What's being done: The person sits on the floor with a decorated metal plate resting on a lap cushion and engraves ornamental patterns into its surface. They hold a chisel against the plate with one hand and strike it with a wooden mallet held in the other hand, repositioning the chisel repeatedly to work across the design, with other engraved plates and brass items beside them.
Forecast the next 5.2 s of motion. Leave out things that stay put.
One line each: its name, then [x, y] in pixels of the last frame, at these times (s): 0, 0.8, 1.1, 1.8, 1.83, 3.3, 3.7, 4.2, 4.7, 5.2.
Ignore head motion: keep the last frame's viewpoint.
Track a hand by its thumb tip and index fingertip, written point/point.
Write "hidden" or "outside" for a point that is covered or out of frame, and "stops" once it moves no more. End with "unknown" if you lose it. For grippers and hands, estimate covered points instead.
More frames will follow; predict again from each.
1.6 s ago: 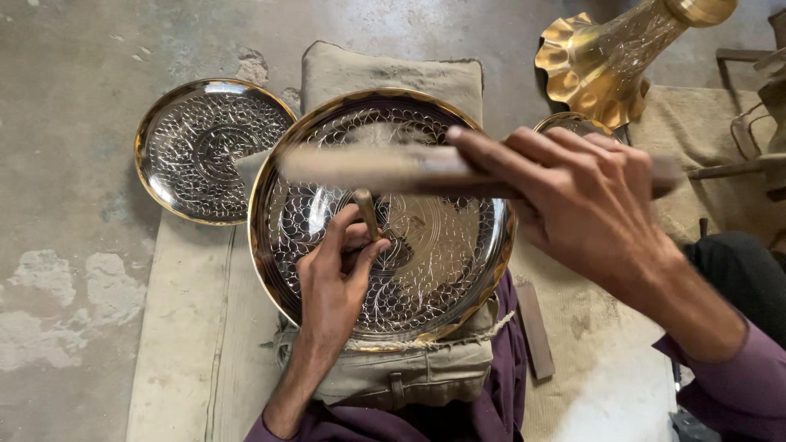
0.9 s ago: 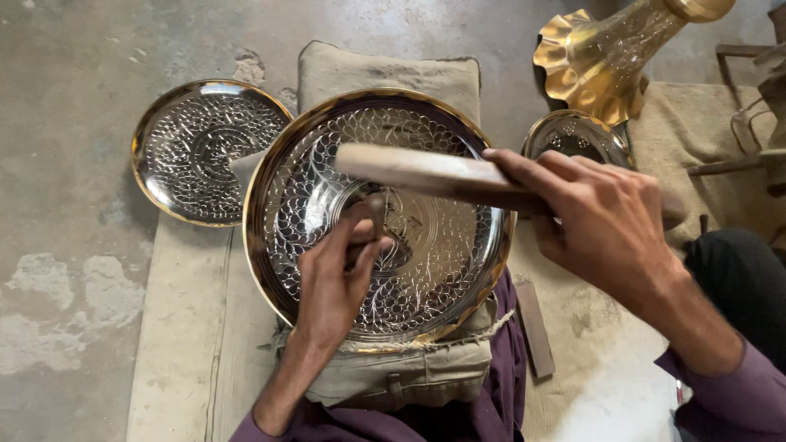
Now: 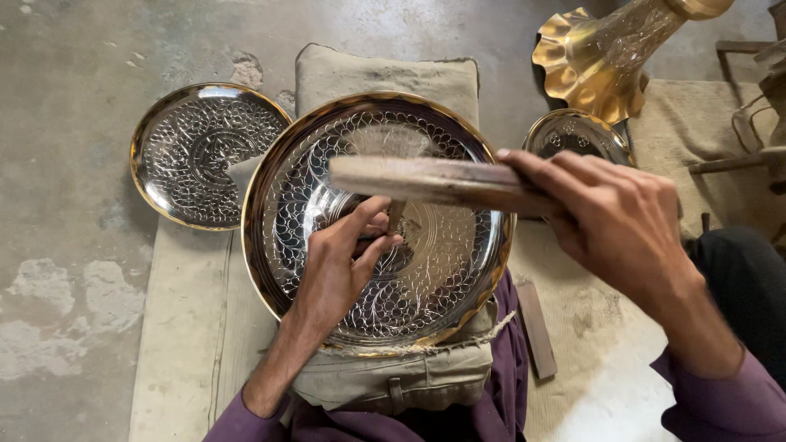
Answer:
small metal chisel: [394, 216] [411, 210] [422, 216] [433, 232] [433, 233] [393, 215] [389, 205] [390, 209] [384, 207] [396, 203]
flat wooden mallet stick: [491, 187] [523, 148] [499, 207] [495, 224] [498, 221] [505, 211] [488, 185] [486, 177] [470, 148] [479, 160]
left hand: [386, 235]/[387, 199] [399, 241]/[406, 196] [401, 248]/[422, 204] [402, 259]/[439, 219] [402, 258]/[437, 218] [384, 234]/[394, 206] [390, 232]/[385, 192] [385, 233]/[386, 196] [387, 232]/[382, 195] [392, 230]/[391, 190]
right hand: [536, 204]/[521, 156] [544, 222]/[542, 171] [537, 241]/[544, 209] [532, 261]/[541, 233] [535, 258]/[544, 231] [555, 250]/[551, 213] [533, 235]/[524, 174] [537, 207]/[508, 152] [524, 188]/[493, 134] [533, 215]/[521, 145]

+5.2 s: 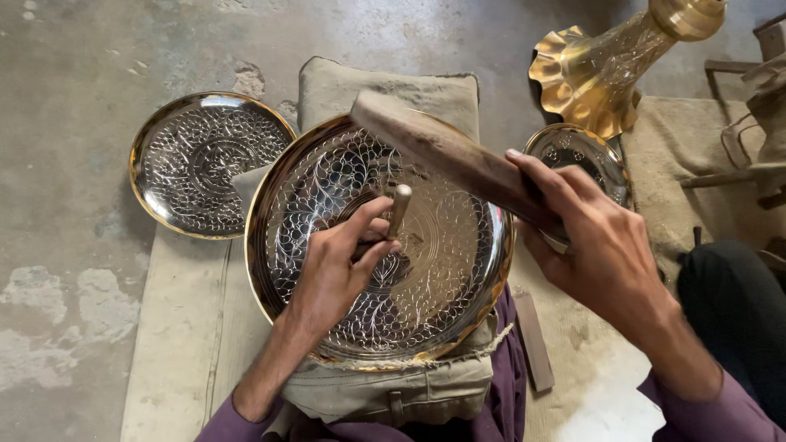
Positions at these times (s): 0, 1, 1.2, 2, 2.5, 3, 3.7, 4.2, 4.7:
small metal chisel: [397, 214] [419, 224] [419, 221] [310, 217] [313, 227] [336, 216] [395, 197] [402, 202] [400, 203]
flat wooden mallet stick: [479, 173] [481, 205] [528, 203] [545, 203] [543, 109] [542, 197] [536, 156] [489, 182] [481, 174]
left hand: [392, 240]/[392, 201] [398, 251]/[418, 206] [398, 251]/[421, 208] [326, 232]/[309, 199] [327, 254]/[310, 212] [348, 247]/[335, 199] [390, 229]/[390, 185] [392, 231]/[398, 185] [391, 231]/[398, 188]
right hand: [532, 228]/[521, 160] [535, 245]/[531, 200] [531, 239]/[538, 204] [513, 273]/[525, 247] [498, 182]/[521, 156] [507, 254]/[524, 230] [517, 222]/[552, 166] [529, 239]/[529, 173] [532, 225]/[526, 155]

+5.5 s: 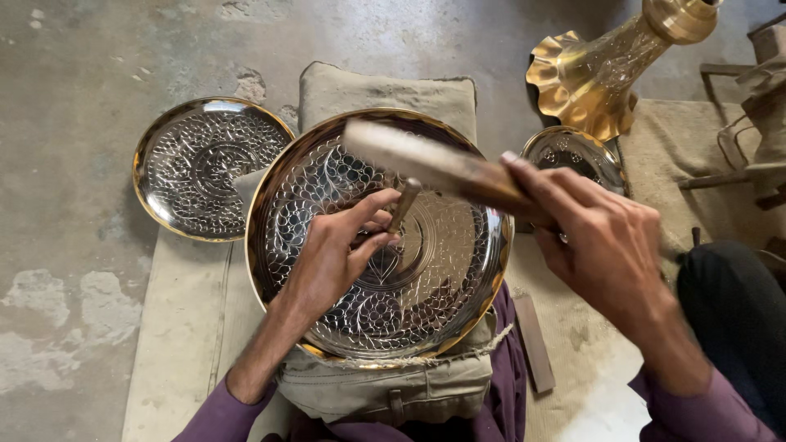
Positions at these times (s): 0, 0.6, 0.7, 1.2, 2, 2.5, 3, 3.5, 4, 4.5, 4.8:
small metal chisel: [402, 207] [408, 214] [410, 217] [425, 229] [440, 261] [429, 229] [438, 252] [433, 241] [401, 217] [365, 219] [356, 220]
flat wooden mallet stick: [485, 183] [524, 141] [479, 197] [491, 222] [564, 311] [529, 282] [545, 307] [507, 255] [489, 196] [496, 187] [451, 160]
left hand: [394, 236]/[402, 196] [391, 243]/[404, 200] [392, 244]/[407, 200] [397, 255]/[430, 211] [393, 258]/[442, 251] [400, 255]/[437, 222] [398, 258]/[436, 241] [393, 250]/[434, 227] [385, 239]/[399, 204] [373, 242]/[363, 207] [377, 241]/[356, 210]
right hand: [533, 218]/[519, 163] [532, 234]/[529, 165] [537, 239]/[522, 181] [536, 273]/[544, 224] [514, 321]/[535, 302] [527, 308]/[555, 278] [523, 294]/[542, 277] [529, 283]/[540, 255] [545, 231]/[537, 184] [524, 197]/[485, 157] [517, 193]/[495, 130]

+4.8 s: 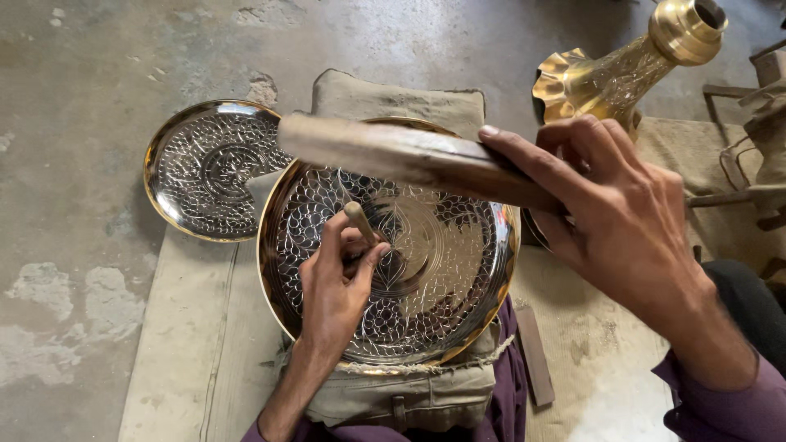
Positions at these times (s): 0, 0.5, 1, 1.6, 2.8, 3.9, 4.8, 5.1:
small metal chisel: [362, 225] [370, 231] [400, 213] [414, 221] [414, 224] [405, 216] [403, 219] [401, 224]
flat wooden mallet stick: [461, 169] [486, 196] [500, 169] [519, 174] [573, 160] [505, 185] [498, 192] [500, 190]
left hand: [382, 247]/[363, 215] [381, 247]/[367, 219] [396, 239]/[400, 201] [397, 248]/[411, 203] [397, 250]/[414, 205] [396, 242]/[402, 199] [395, 243]/[397, 202] [394, 246]/[398, 208]
right hand: [525, 204]/[506, 141] [513, 200]/[479, 151] [550, 227]/[543, 156] [545, 234]/[547, 174] [556, 238]/[569, 184] [554, 237]/[543, 173] [542, 218]/[523, 162] [535, 208]/[513, 161]

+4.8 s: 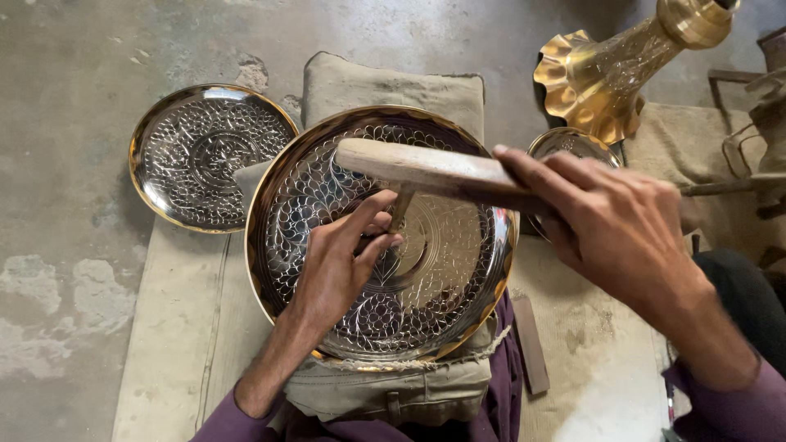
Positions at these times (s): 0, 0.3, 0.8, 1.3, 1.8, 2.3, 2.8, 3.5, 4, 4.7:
small metal chisel: [399, 210] [397, 215] [391, 218] [382, 222] [371, 231] [383, 219] [398, 219] [442, 233] [455, 261] [458, 265]
flat wooden mallet stick: [497, 182] [499, 181] [510, 183] [508, 185] [521, 194] [464, 168] [475, 173] [531, 231] [568, 319] [532, 291]
left hand: [391, 234]/[393, 192] [390, 237]/[394, 198] [391, 241]/[389, 203] [387, 242]/[380, 206] [382, 247]/[368, 228] [393, 243]/[382, 204] [393, 241]/[393, 207] [413, 255]/[447, 221] [415, 258]/[460, 249] [426, 258]/[467, 251]
right hand: [542, 209]/[524, 151] [535, 199]/[513, 150] [529, 194]/[501, 151] [527, 193]/[487, 153] [514, 203]/[474, 162] [528, 194]/[499, 137] [531, 197]/[515, 148] [546, 271]/[565, 235] [529, 318]/[551, 296] [521, 322]/[543, 301]

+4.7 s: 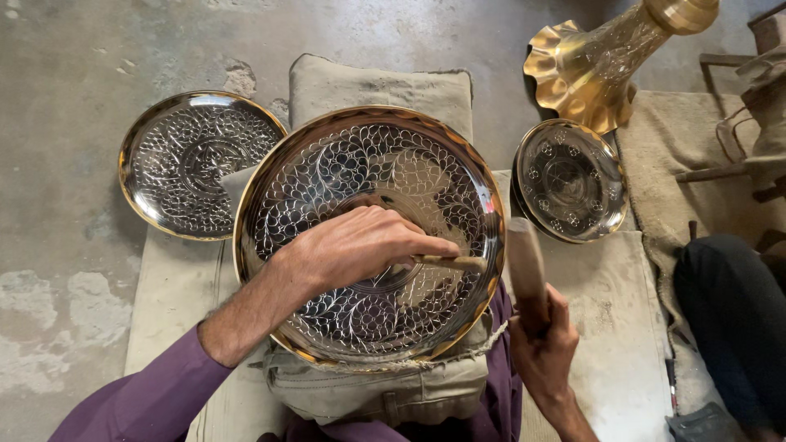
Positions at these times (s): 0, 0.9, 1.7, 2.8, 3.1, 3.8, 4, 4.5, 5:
small metal chisel: [452, 263] [440, 234] [389, 206] [385, 211] [383, 210] [356, 216] [365, 215] [384, 214] [386, 216]
flat wooden mallet stick: [529, 285] [527, 244] [492, 204] [504, 176] [479, 145] [652, 237] [621, 326] [537, 172] [489, 169]
left hand: [420, 256]/[461, 248] [395, 248]/[439, 218] [383, 232]/[384, 191] [385, 238]/[383, 195] [388, 239]/[381, 200] [368, 245]/[354, 204] [376, 245]/[364, 202] [380, 245]/[379, 200] [378, 244]/[380, 202]
right hand: [520, 316]/[541, 294] [546, 282]/[558, 259] [543, 239]/[521, 185] [527, 189]/[502, 142] [526, 193]/[510, 137] [523, 328]/[543, 273] [461, 372]/[480, 355] [547, 261]/[563, 200] [547, 213]/[537, 145]

